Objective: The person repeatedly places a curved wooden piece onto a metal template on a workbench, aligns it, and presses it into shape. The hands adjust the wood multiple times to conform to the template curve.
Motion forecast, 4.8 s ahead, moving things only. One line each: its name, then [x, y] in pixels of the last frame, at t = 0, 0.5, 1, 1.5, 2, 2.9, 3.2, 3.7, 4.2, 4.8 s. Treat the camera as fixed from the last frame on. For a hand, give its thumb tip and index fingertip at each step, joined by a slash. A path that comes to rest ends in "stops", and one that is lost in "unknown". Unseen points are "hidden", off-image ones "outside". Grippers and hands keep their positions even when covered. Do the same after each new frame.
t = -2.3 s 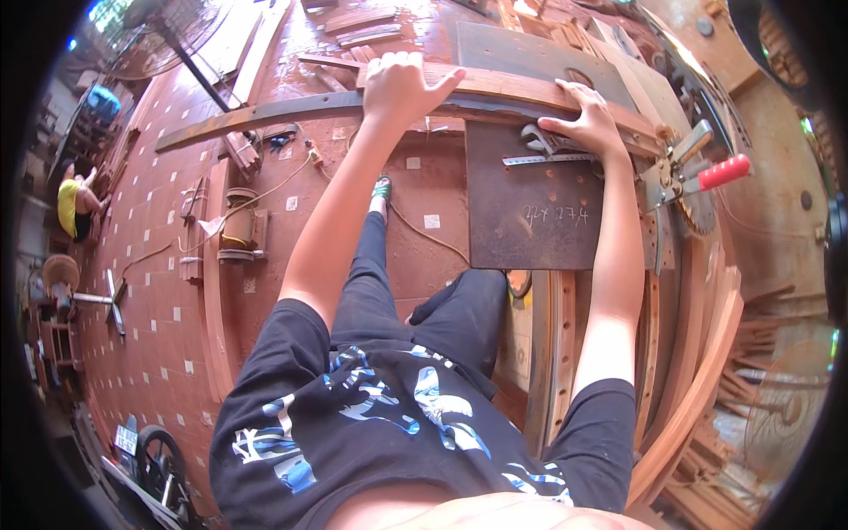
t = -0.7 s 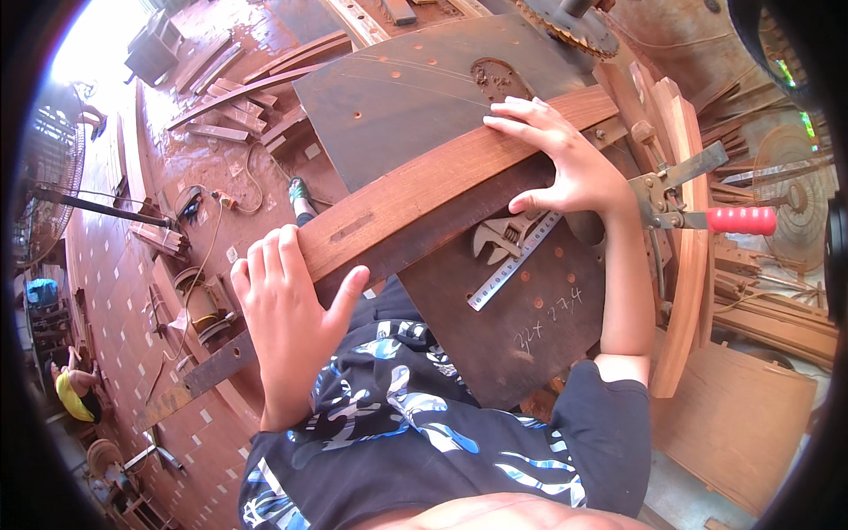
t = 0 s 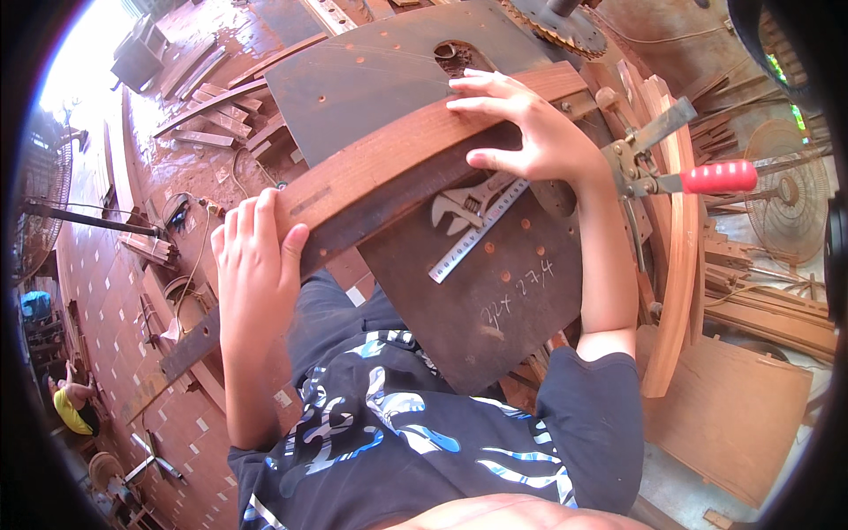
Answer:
curved reddish wooden piece: [417, 138] [412, 125] [402, 116] [392, 108] [385, 108] [401, 140] [382, 158] [423, 149] [423, 142] [308, 130]
sliding metal table with guide bar and clamp: [477, 265] [481, 257] [473, 256] [472, 246] [473, 233] [488, 256] [492, 278] [502, 275] stops
left hand: [296, 227]/[268, 192] [292, 203]/[262, 177] [283, 189]/[254, 167] [286, 173]/[252, 162] [304, 165]/[271, 165] [327, 210]/[275, 204] [311, 207]/[254, 224] [325, 234]/[257, 228] [293, 219]/[266, 221] [144, 328]/[103, 303]
right hand: [478, 158]/[453, 103] [429, 145]/[424, 94] [422, 127]/[425, 75] [418, 106]/[426, 58] [430, 97]/[442, 50] [448, 128]/[456, 88] [440, 147]/[449, 98] [452, 152]/[455, 106] [448, 145]/[447, 107] [362, 155]/[347, 117]

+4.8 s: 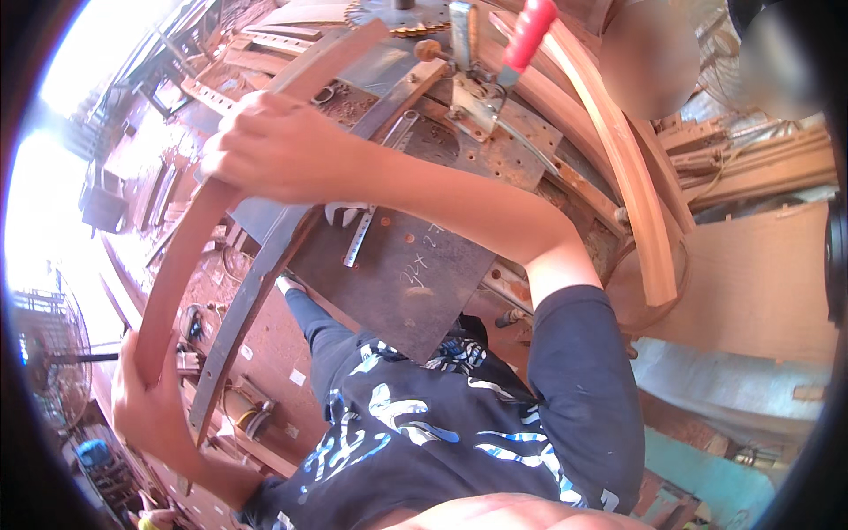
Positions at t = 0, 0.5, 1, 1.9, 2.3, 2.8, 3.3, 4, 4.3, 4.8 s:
curved reddish wooden piece: [219, 185] hidden [193, 48] [663, 112] [645, 107] [641, 107] [646, 122] [646, 122] hidden hidden
right hand: [243, 182]/[224, 167] [37, 271]/[41, 250] unknown

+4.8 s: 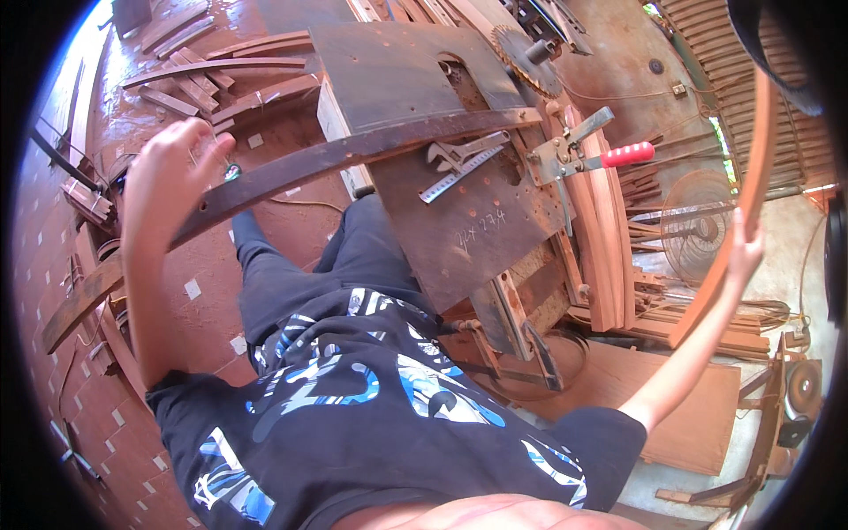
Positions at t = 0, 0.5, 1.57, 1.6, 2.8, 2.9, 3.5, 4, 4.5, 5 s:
curved light wooden piece: [750, 212] outside [394, 66] [393, 69] [413, 83] [413, 83] [427, 103] [393, 114] stops
sliding metal table with guide bar and clamp: [464, 205] [464, 205] [464, 205] [464, 205] [464, 205] [464, 205] [464, 205] [448, 218] [453, 210] [449, 207]
left hand: [221, 140]/[201, 134] [224, 166]/[201, 169] [197, 201]/[189, 192] [198, 198]/[191, 189] [297, 114]/[263, 82] [294, 110]/[267, 86] [299, 133]/[289, 112] [278, 165]/[226, 137] [270, 143]/[227, 138] [248, 125]/[215, 133]
right hand: [740, 208]/[747, 211] [600, 0]/outside [427, 80]/[412, 48] [429, 82]/[414, 50] [402, 81]/[413, 65] [400, 82]/[411, 68] [413, 83]/[424, 100] [399, 160]/[409, 96] [387, 159]/[396, 89] [390, 117]/[393, 78]

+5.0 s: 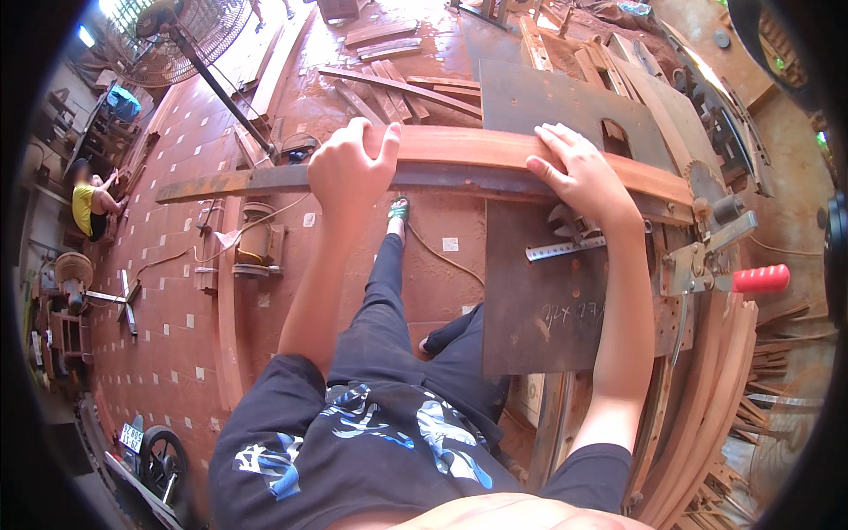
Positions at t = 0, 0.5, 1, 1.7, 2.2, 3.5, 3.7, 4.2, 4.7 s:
curved light wooden piece: [517, 151] [514, 136] [539, 137] [537, 144] [527, 156] [548, 174] [540, 145] [529, 126] [531, 126]
sliding metal table with guide bar and clamp: [563, 276] [562, 275] [564, 275] [572, 277] [564, 285] [577, 269] [570, 233] [565, 221] [569, 229]
left hand: [392, 127]/[366, 126] [391, 115]/[367, 113] [392, 111]/[368, 105] [391, 120]/[371, 121] [383, 137]/[357, 127] [381, 151]/[368, 146] [386, 124]/[373, 120] [389, 101]/[371, 102] [384, 101]/[371, 102]
right hand: [529, 163]/[545, 129] [531, 131]/[542, 126] [567, 118]/[579, 134] [570, 129]/[578, 139] [563, 145]/[574, 159] [559, 222]/[583, 162] [552, 176]/[577, 136] [525, 138]/[552, 111] [522, 165]/[554, 108]

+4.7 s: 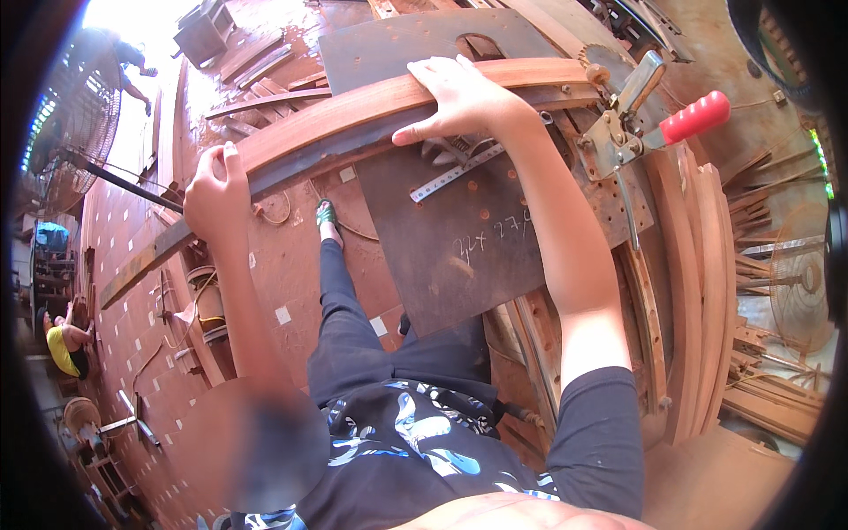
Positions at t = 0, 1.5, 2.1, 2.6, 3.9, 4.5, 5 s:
curved light wooden piece: [391, 95] [396, 83] [387, 100] [393, 107] [395, 114] [399, 107] [394, 103]
sliding metal table with guide bar and clamp: [464, 205] [470, 177] [476, 200] [473, 211] [470, 219] [468, 223] [468, 214]
left hand: [227, 147]/[221, 152] [243, 131]/[231, 139] [245, 145]/[231, 155] [240, 165]/[221, 165] [243, 185]/[230, 168] [234, 166]/[224, 164] [229, 164]/[219, 161]
right hand: [393, 145]/[414, 63] [388, 133]/[412, 60] [392, 143]/[413, 72] [391, 157]/[411, 80] [433, 161]/[437, 93] [431, 144]/[426, 84] [425, 139]/[414, 85]

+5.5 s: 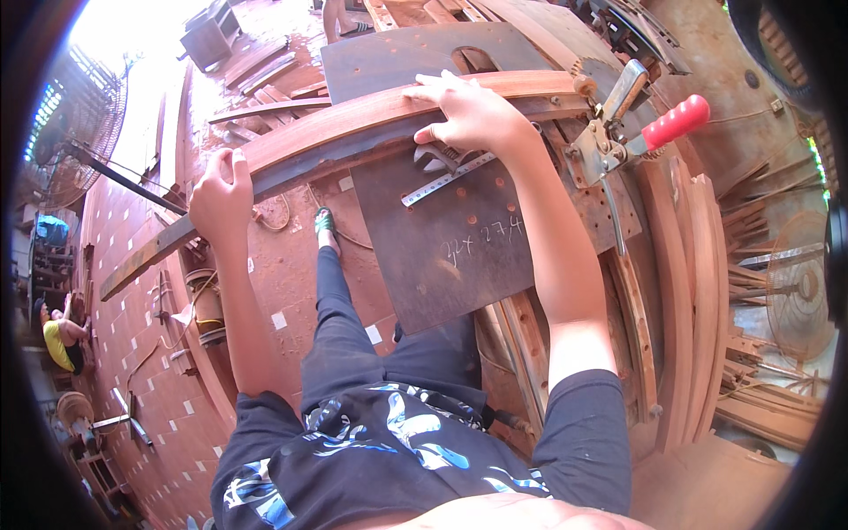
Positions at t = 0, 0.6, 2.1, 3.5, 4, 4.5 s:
curved light wooden piece: [391, 105] [382, 96] [388, 100] [388, 117] [387, 123] [387, 129]
sliding metal table with guide bar and clamp: [457, 209] [451, 193] [448, 200] [458, 218] [456, 209] [452, 209]
left hand: [236, 154]/[227, 152] [231, 144]/[221, 141] [242, 152]/[231, 148] [242, 171]/[226, 166] [242, 184]/[228, 175] [241, 192]/[227, 182]
right hand: [415, 141]/[411, 93] [390, 117]/[404, 76] [408, 83]/[424, 68] [402, 109]/[424, 99] [411, 130]/[427, 98] [418, 170]/[425, 102]

